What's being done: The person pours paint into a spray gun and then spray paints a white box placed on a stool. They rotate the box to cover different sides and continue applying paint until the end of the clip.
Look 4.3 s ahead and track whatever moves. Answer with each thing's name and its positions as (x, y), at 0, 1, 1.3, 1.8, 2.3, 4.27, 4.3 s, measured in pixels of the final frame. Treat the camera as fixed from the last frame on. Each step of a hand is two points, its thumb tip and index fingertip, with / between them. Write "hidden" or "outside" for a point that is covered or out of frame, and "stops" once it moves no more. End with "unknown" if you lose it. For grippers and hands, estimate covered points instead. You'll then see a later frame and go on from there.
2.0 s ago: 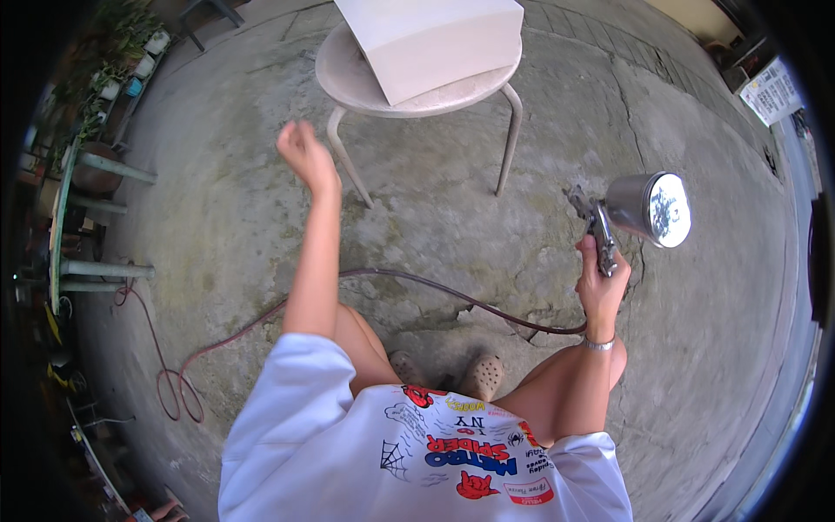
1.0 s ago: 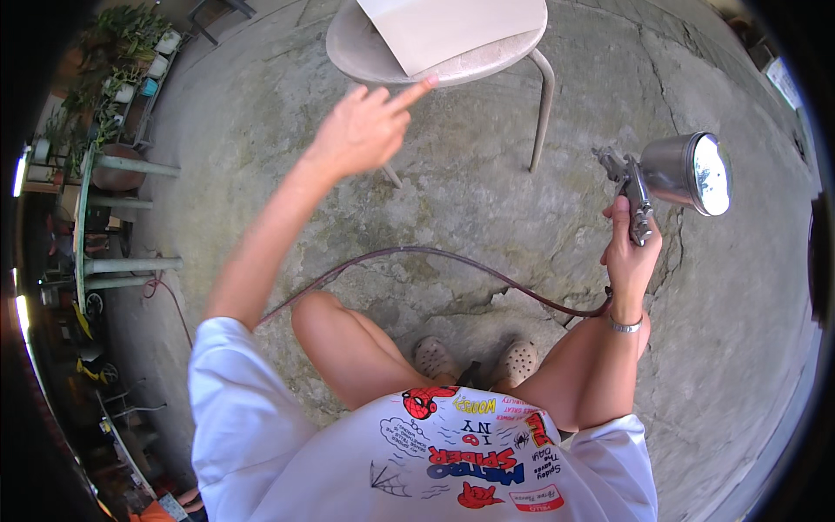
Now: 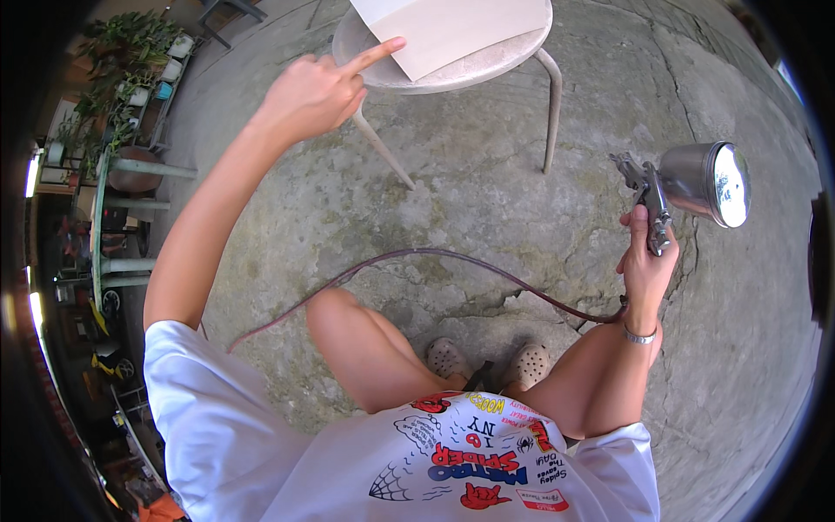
metal spray gun with paint cup: (673, 189) (779, 103) (698, 88) (517, 117) (609, 74) (663, 59) (649, 56)
red air hose: (415, 251) (449, 275) (384, 238) (354, 261) (372, 246) stops
left hand: (353, 90)/(334, 93) (432, 255)/(431, 262) (286, 211)/(288, 237) (257, 228)/(269, 252) (267, 226)/(278, 249) (262, 236)/(278, 253) (260, 236)/(277, 253)
right hand: (639, 201)/(629, 214) (738, 98)/(725, 123) (655, 99)/(647, 123) (458, 179)/(478, 185) (559, 105)/(567, 118) (613, 70)/(607, 90) (599, 76)/(595, 94)

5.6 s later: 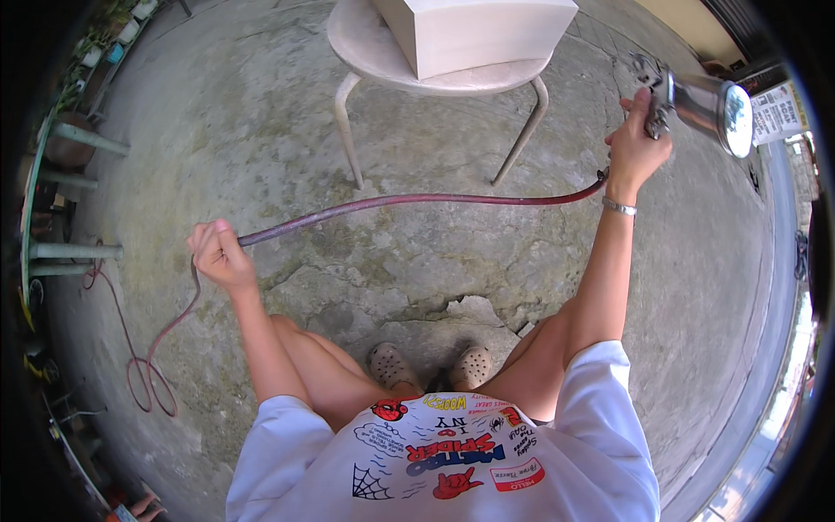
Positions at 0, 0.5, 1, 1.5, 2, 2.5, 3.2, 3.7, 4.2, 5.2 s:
metal spray gun with paint cup: (684, 103) (575, 97) (595, 87) (703, 92) (622, 61) (512, 53) (555, 66) (541, 154) (545, 182) (740, 119)
red air hose: (352, 206) (335, 249) (337, 253) (359, 204) (336, 242) (320, 265) (322, 253) (290, 263) (290, 263) (406, 256)
left hand: (219, 220)/(232, 240) (199, 228)/(217, 248) (199, 230)/(217, 249) (214, 227)/(227, 246) (198, 229)/(217, 249) (196, 234)/(215, 251) (214, 220)/(226, 236) (530, 254)/(531, 235) (534, 267)/(539, 250) (384, 229)/(370, 253)
right hand: (633, 89)/(618, 106) (510, 129)/(509, 132) (530, 115)/(528, 123) (650, 72)/(635, 91) (559, 81)/(551, 99) (430, 132)/(447, 113) (481, 122)/(483, 132) (476, 236)/(480, 219) (491, 256)/(495, 238) (696, 114)/(680, 124)

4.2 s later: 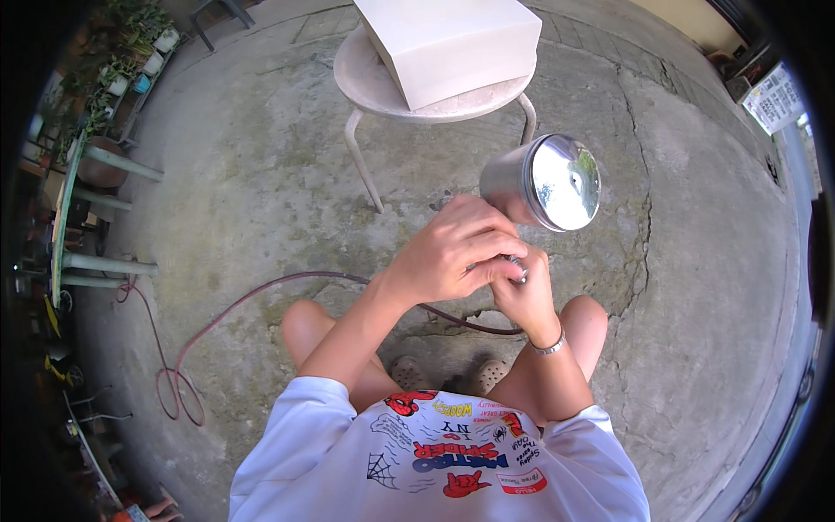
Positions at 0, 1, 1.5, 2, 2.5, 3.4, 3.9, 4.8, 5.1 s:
metal spray gun with paint cup: (524, 191) (710, 93) (518, 103) (650, 61) (591, 187) (444, 207) (447, 208) (761, 155) (681, 103)
red air hose: (313, 274) (402, 263) (360, 269) (438, 258) (488, 320) (488, 320) (488, 320) (431, 255) (388, 227)
left hand: (515, 268)/(517, 252) (396, 246)/(385, 269) (359, 243)/(343, 267) (382, 248)/(364, 261) (406, 250)/(405, 235) (443, 256)/(452, 248) (448, 258)/(450, 249) (414, 242)/(390, 268) (324, 199)/(317, 228)
right hand: (484, 263)/(487, 247) (663, 99)/(653, 115) (456, 170)/(474, 166) (598, 79)/(604, 103) (544, 209)/(550, 214) (437, 267)/(454, 261) (442, 267)/(456, 262) (712, 149)/(694, 170) (627, 113)/(616, 133)

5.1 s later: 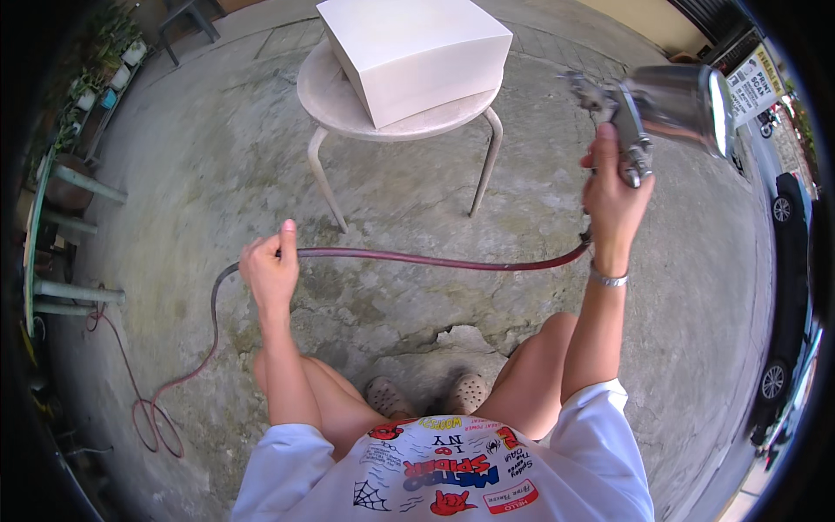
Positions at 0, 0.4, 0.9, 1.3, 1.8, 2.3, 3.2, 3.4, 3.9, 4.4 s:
metal spray gun with paint cup: (654, 115) (503, 117) (625, 80) (570, 125) (455, 171) (639, 122) (507, 145) (594, 122) (542, 147) (490, 159)
red air hose: (359, 253) (311, 275) (327, 255) (316, 269) (307, 281) (338, 251) (318, 284) (330, 262) (325, 272) (319, 284)
left hand: (290, 223)/(284, 253) (251, 234)/(253, 265) (280, 237)/(276, 265) (262, 235)/(261, 266) (258, 235)/(258, 264) (285, 238)/(278, 267) (260, 238)/(259, 267) (276, 239)/(271, 268) (263, 237)/(263, 267) (259, 240)/(260, 268)
right hand: (599, 127)/(587, 147) (433, 192)/(444, 190) (577, 92)/(569, 117) (516, 152)/(507, 164) (401, 237)/(415, 227) (588, 115)/(576, 134) (453, 186)/(456, 196) (545, 132)/(539, 149) (489, 173)/(486, 188) (436, 206)/(444, 208)

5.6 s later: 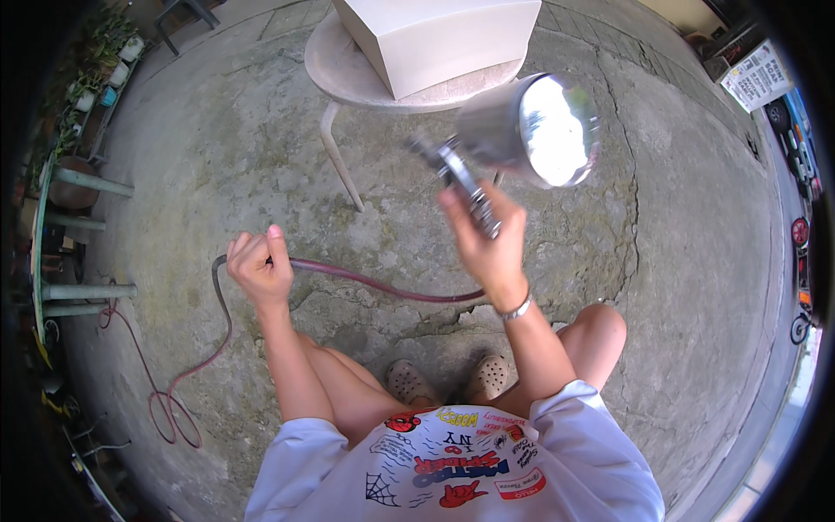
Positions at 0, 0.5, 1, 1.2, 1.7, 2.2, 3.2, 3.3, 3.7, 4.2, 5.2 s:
metal spray gun with paint cup: (493, 144) (644, 104) (490, 150) (470, 135) (675, 91) (527, 153) (623, 219) (625, 225) (630, 227) (618, 213) (568, 220)
red air hose: (339, 271) (372, 238) (341, 272) (341, 271) (368, 222) (324, 238) (394, 288) stops
round white stool: (417, 99) (417, 99) (417, 99) (417, 99) (417, 99) (417, 99) (380, 103) (379, 107) (405, 107) (397, 114) (404, 87)
white box: (437, 37) (437, 37) (437, 37) (437, 37) (437, 37) (437, 37) (400, 14) (416, 15) (415, 16) (401, 27) (424, 10)
left hand: (273, 225)/(275, 255) (309, 225)/(302, 256) (275, 221)/(277, 250) (278, 220)/(280, 249) (315, 211)/(306, 238) (281, 156)/(291, 163) (279, 104)/(290, 98) (296, 107)/(304, 102) (327, 111)/(335, 106) (306, 116)/(319, 110) (406, 171)/(400, 177)
right hand: (440, 196)/(454, 205) (598, 103)/(589, 122) (441, 199)/(449, 200) (427, 196)/(440, 198) (618, 85)/(604, 105) (459, 233)/(469, 215) (578, 238)/(574, 242) (584, 242)/(578, 250) (592, 243)/(581, 248) (584, 230)/(573, 243) (542, 247)/(546, 256)

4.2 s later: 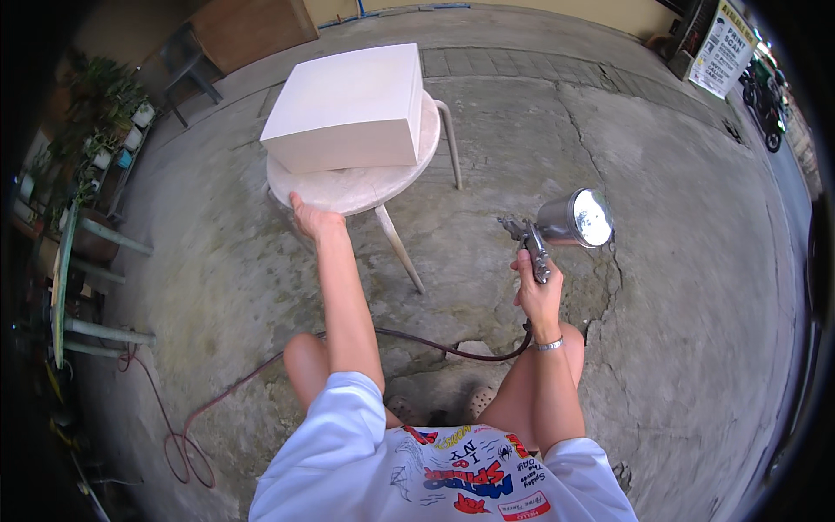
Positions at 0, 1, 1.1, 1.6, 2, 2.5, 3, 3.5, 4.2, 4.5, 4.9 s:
metal spray gun with paint cup: (555, 228) (509, 245) (508, 228) (493, 238) (521, 228) (502, 236) (495, 235) (488, 250) (505, 246) (534, 218) (511, 248)
round white stool: (356, 181) (359, 159) stops
white box: (348, 111) (366, 93) stops
left hand: (291, 189)/(302, 184) (372, 227)/(372, 234) (322, 219)/(313, 223) (308, 185)/(299, 203) (329, 187)/(287, 154) (332, 189)/(293, 159) (329, 189)/(289, 155) (334, 189)/(295, 154) (324, 191)/(291, 157) (324, 192)/(293, 160) (339, 188)/(298, 157)
right hand: (522, 250)/(519, 265) (488, 273)/(497, 281) (477, 266)/(485, 272) (470, 272)/(480, 276) (485, 262)/(493, 273) (472, 271)/(480, 279) (453, 281)/(465, 281) (454, 288)/(464, 294) (469, 283)/(476, 296) (500, 252)/(500, 270) (488, 271)/(492, 280)

